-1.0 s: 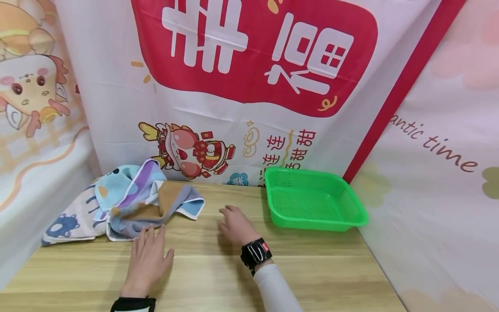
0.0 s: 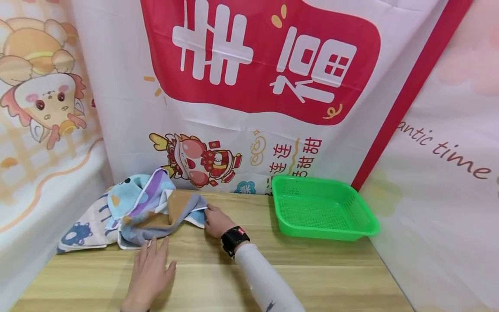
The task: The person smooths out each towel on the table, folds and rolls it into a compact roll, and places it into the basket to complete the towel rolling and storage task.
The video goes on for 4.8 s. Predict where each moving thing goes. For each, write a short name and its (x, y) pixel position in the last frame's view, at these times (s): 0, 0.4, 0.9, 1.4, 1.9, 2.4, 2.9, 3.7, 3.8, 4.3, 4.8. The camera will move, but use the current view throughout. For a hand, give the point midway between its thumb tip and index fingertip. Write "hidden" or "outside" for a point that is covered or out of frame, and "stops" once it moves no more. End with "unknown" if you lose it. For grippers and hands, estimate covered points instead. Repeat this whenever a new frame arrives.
blue towel with grey and tan striped back: (164, 218) (163, 218) (165, 220) (171, 219) (181, 224) (197, 218) (207, 219) (211, 254) (211, 254) (215, 262) (218, 265)
left hand: (168, 249) (163, 250) (166, 247) (175, 231) (176, 230) (165, 221) (159, 207) (166, 276) (168, 270) (171, 256) (170, 256)
right hand: (203, 216) (200, 212) (202, 213) (199, 207) (204, 199) (230, 190) (253, 186) (268, 242) (271, 243) (270, 256) (280, 268)

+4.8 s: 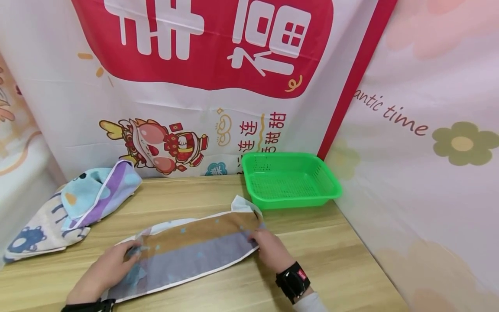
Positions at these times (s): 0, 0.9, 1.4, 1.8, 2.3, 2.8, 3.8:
blue towel with grey and tan striped back: (189, 250) (198, 259) (203, 260) stops
left hand: (140, 249) (135, 233) (154, 227) (159, 233) (148, 237) (155, 249) (150, 235)
right hand: (253, 243) (241, 216) (244, 225) (250, 228) (255, 229) (257, 230) (263, 217)

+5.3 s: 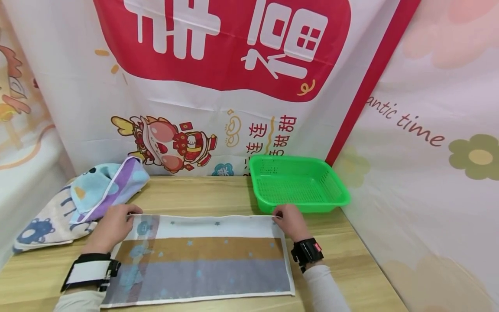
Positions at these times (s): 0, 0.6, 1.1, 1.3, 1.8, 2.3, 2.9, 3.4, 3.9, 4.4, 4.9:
blue towel with grey and tan striped back: (204, 257) (204, 255) (203, 254) (201, 254) (199, 264) (197, 269) (195, 274) (196, 273) (205, 261) (218, 238) (221, 234)
left hand: (137, 215) (135, 216) (134, 212) (129, 214) (118, 242) (110, 266) (103, 281) (124, 276) (141, 260) (158, 237) (160, 234)
right hand: (269, 218) (270, 217) (270, 216) (274, 215) (279, 240) (281, 259) (274, 270) (260, 268) (261, 249) (267, 229) (264, 243)

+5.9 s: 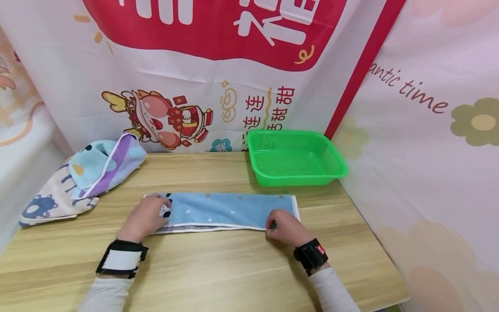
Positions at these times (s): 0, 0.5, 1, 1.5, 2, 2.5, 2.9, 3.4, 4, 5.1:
blue towel with grey and tan striped back: (221, 211) (220, 211) (219, 211) (221, 212) (228, 211) (231, 211) (231, 212) (239, 211) (245, 212) (217, 212)
left hand: (167, 215) (168, 225) (162, 223) (164, 210) (173, 210) (170, 211) (170, 212) (178, 210) (191, 213) (196, 204)
right hand: (263, 229) (270, 211) (270, 212) (271, 210) (280, 206) (292, 203) (290, 206) (300, 200) (299, 178) (217, 178)

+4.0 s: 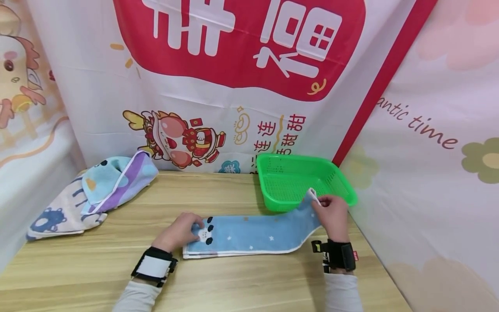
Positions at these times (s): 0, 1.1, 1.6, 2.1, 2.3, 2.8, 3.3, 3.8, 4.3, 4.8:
blue towel with grey and tan striped back: (256, 234) (228, 233) (226, 235) (225, 232) (222, 232) (216, 226) (210, 228) (203, 234) (207, 232) (207, 232)
left hand: (199, 232) (205, 224) (210, 212) (202, 213) (195, 214) (188, 203) (175, 207) (162, 221) (165, 220) (177, 219)
right hand: (311, 201) (230, 198) (211, 209) (196, 218) (193, 221) (234, 211) (235, 212) (228, 216) (230, 215) (224, 219)

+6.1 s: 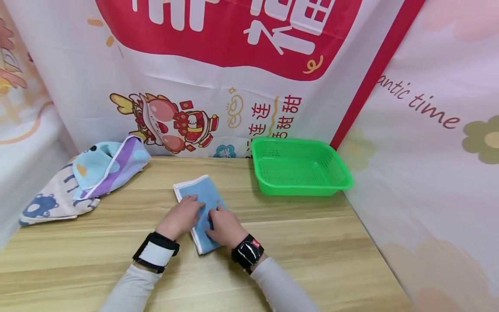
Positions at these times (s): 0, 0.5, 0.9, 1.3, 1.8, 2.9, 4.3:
blue towel with grey and tan striped back: (204, 211) (204, 203) (205, 200) (206, 201) (213, 208) (211, 204) (214, 202)
left hand: (197, 211) (197, 240) (196, 229) (200, 221) (203, 220) (208, 219) (209, 207)
right hand: (204, 225) (203, 221) (204, 226) (210, 220) (210, 221) (212, 218) (215, 211)

